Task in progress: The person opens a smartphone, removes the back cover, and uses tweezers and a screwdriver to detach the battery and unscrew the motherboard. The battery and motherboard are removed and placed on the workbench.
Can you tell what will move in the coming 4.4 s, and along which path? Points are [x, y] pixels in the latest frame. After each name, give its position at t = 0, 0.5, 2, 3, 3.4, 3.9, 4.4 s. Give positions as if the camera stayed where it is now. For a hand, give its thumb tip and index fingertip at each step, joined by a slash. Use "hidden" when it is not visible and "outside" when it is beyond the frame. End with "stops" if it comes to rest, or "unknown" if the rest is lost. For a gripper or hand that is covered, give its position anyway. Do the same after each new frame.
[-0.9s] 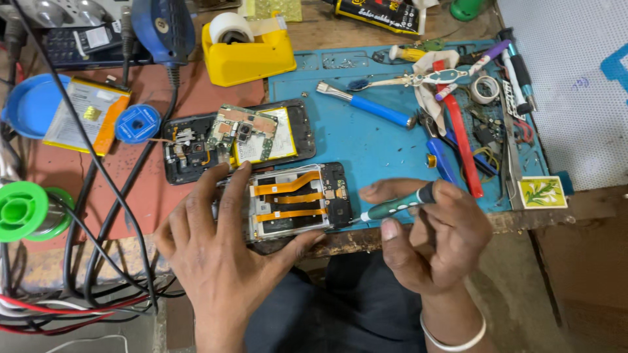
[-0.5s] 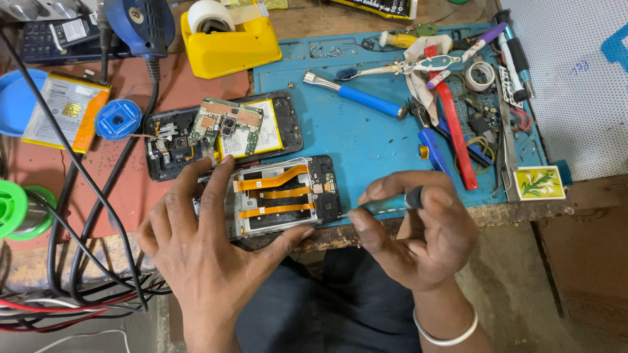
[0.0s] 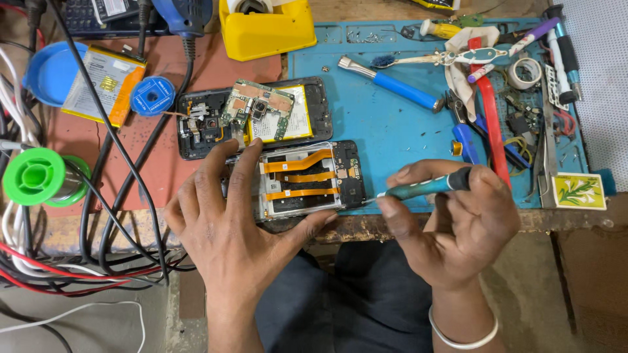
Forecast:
green precision screwdriver: [420, 188] [431, 182] [418, 181] [246, 107] [440, 112] [461, 140] [423, 151]
left hand: [329, 212]/[254, 149] [328, 214]/[249, 148] [325, 215]/[246, 147] [314, 217]/[204, 144] [323, 214]/[195, 145] [314, 209]/[196, 150] [315, 217]/[207, 144]
right hand: [392, 204]/[487, 170] [409, 197]/[494, 171] [405, 196]/[473, 156] [245, 124]/[282, 70] [442, 132]/[483, 47] [444, 135]/[427, 123] [446, 135]/[417, 146]

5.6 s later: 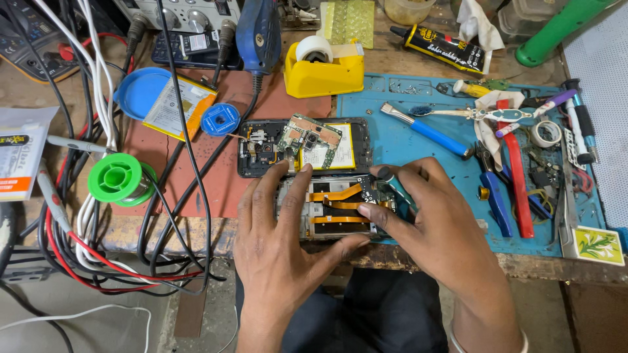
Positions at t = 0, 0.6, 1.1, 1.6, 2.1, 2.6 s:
green precision screwdriver: [397, 190] [447, 177] [422, 139] [417, 172] [384, 179] [385, 186]
black phone speaker cover: [376, 198] [393, 217] [359, 134] [363, 138] stops
left hand: [363, 238]/[305, 171] [345, 226]/[319, 181] [340, 222]/[313, 187] [334, 217]/[317, 191] stops
right hand: [368, 215]/[383, 173] [398, 181]/[409, 166] [387, 138]/[389, 128] [386, 169]/[395, 171] [366, 183]/[385, 177] [364, 191]/[378, 178]

